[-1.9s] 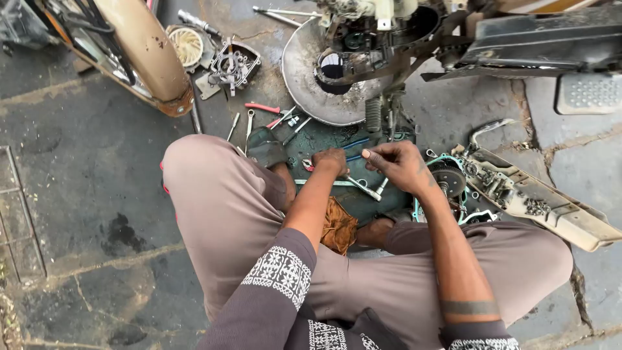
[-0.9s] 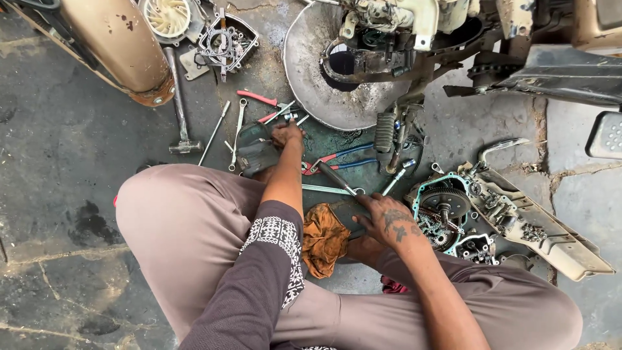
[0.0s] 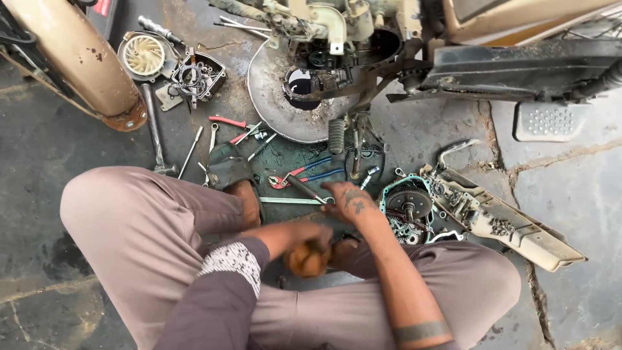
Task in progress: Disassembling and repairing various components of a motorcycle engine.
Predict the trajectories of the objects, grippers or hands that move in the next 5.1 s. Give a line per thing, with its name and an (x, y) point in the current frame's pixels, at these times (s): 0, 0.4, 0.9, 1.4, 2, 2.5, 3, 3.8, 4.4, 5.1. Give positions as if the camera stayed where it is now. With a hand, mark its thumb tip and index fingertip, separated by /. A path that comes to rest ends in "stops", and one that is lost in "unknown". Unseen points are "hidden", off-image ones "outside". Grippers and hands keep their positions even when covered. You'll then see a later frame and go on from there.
orange cloth rag: (307, 259) (378, 206) (370, 220) (298, 219) (307, 223) stops
black-handled socket wrench with extension: (316, 196) (316, 196) (316, 196) (316, 196) (348, 208) (368, 219) (401, 174) (390, 124) (398, 120) (375, 132)
left hand: (314, 260)/(320, 251) (376, 161)/(382, 149) (356, 171)/(355, 155) (318, 222)/(326, 201) (329, 192)/(331, 189) (338, 202)/(338, 201) (391, 177)/(392, 164) (395, 135)/(397, 109) (402, 136)/(411, 110) (316, 135)/(298, 127)
right hand: (323, 207)/(324, 184) (391, 147)/(365, 160) (359, 162)/(344, 165) (374, 195)/(381, 200) (347, 205)/(359, 211) (376, 209)/(372, 207) (399, 166)/(398, 165) (392, 129)/(381, 122) (399, 126)/(390, 121) (379, 125)/(383, 127)

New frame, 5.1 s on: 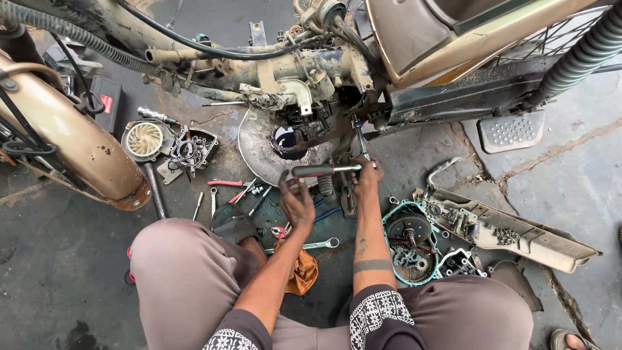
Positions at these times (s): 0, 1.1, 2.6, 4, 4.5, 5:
black-handled socket wrench with extension: (350, 168) (353, 170) (352, 172) (336, 255) stops
left hand: (302, 178)/(285, 173) (347, 177)/(324, 158) (300, 172)/(298, 174) (345, 138)/(343, 135) (353, 120)/(355, 120) (354, 118)/(358, 120)
right hand: (358, 156)/(363, 156) (359, 152)/(360, 162) (353, 154)/(364, 159) (357, 137)/(355, 133) (352, 128)/(355, 112) (352, 130)/(359, 113)

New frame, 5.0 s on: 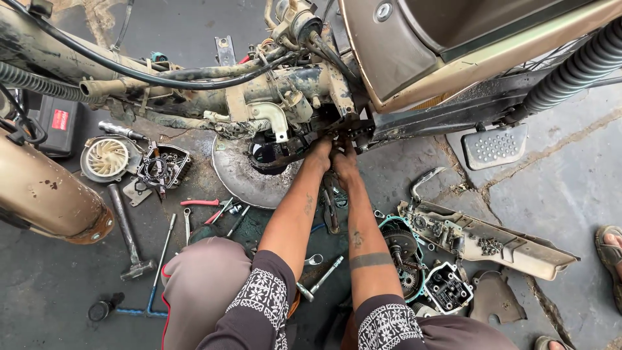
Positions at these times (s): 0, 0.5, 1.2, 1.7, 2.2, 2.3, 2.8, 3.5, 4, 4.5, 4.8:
right hand: (330, 151)/(338, 132) (335, 151)/(341, 137) (335, 155)/(340, 143) (340, 153)/(339, 143) (339, 159)/(332, 152) (340, 155)/(332, 149) (345, 150)/(340, 145) (342, 151)/(337, 146) (344, 149)/(342, 144) (342, 151)/(343, 145) (343, 155)/(341, 147)

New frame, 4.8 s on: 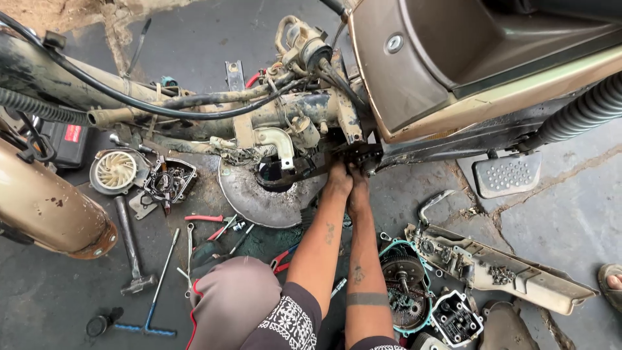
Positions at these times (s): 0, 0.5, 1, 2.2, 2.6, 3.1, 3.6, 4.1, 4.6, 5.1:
black-handled socket wrench with extension: (336, 289) (336, 289) (336, 289) (318, 283) (330, 289) outside (333, 275) (339, 200) (328, 193) (355, 195)
left hand: (344, 149)/(352, 143) (340, 153)/(346, 148) (341, 153)/(346, 149) (339, 170)/(337, 146) (339, 184)/(337, 165) (370, 243)/(358, 220) (347, 218)/(343, 198) (366, 218)/(373, 198) (378, 195)/(407, 178) (346, 242)/(373, 203)
right hand: (352, 165)/(350, 157) (350, 168)/(347, 159) (349, 167)/(345, 160) (342, 263)/(352, 271) (340, 261)/(346, 269) (398, 221)/(387, 217) (361, 192)/(358, 191) (369, 182)/(353, 187) (376, 177)/(367, 167) (381, 187)/(368, 179)

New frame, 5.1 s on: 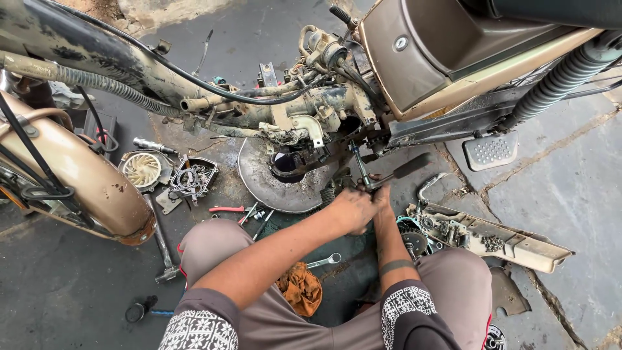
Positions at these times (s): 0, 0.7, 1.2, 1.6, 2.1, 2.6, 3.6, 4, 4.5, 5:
black-handled socket wrench with extension: (378, 182) (366, 182) (363, 189) (369, 180) (352, 190) (378, 183) (375, 196) (348, 200) (372, 198) (356, 191)
left hand: (361, 231)/(383, 195) (360, 193)/(361, 139) (364, 185)/(357, 177) (382, 178)/(380, 168) (319, 198)/(315, 189) (373, 170)/(370, 163) (355, 165)/(354, 174) (353, 169)/(353, 173) (354, 169)/(354, 177) (359, 173)/(355, 178)
right hand: (385, 183)/(373, 177) (369, 178)/(361, 178) (368, 177)/(361, 184) (371, 175)/(363, 183) (346, 184)/(358, 175) (357, 181)/(359, 179) (360, 191)/(357, 185) (344, 205)/(359, 180) (355, 194)/(354, 192) (354, 195)/(363, 184)

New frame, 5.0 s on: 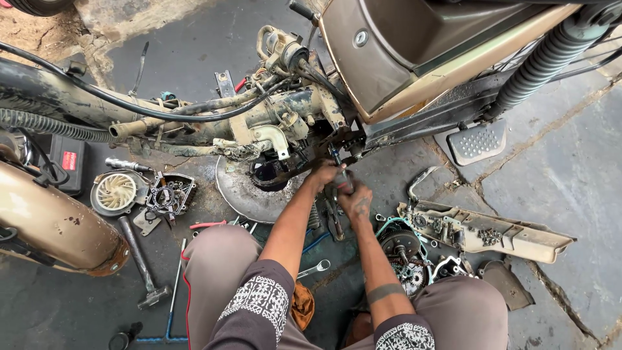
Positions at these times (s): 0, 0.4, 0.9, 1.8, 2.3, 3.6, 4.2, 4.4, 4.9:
black-handled socket wrench with extension: (344, 185) (357, 186) (349, 185) (362, 193) (343, 194) (360, 193) (363, 193) (360, 194) (353, 189)
right hand: (341, 189)/(350, 177) (346, 188)/(350, 173) (342, 187)/(352, 169) (347, 189)/(348, 176) (334, 198)/(349, 174) (345, 193)/(348, 182) (346, 190)/(342, 190) (341, 190)/(341, 184) (348, 187)/(353, 173)

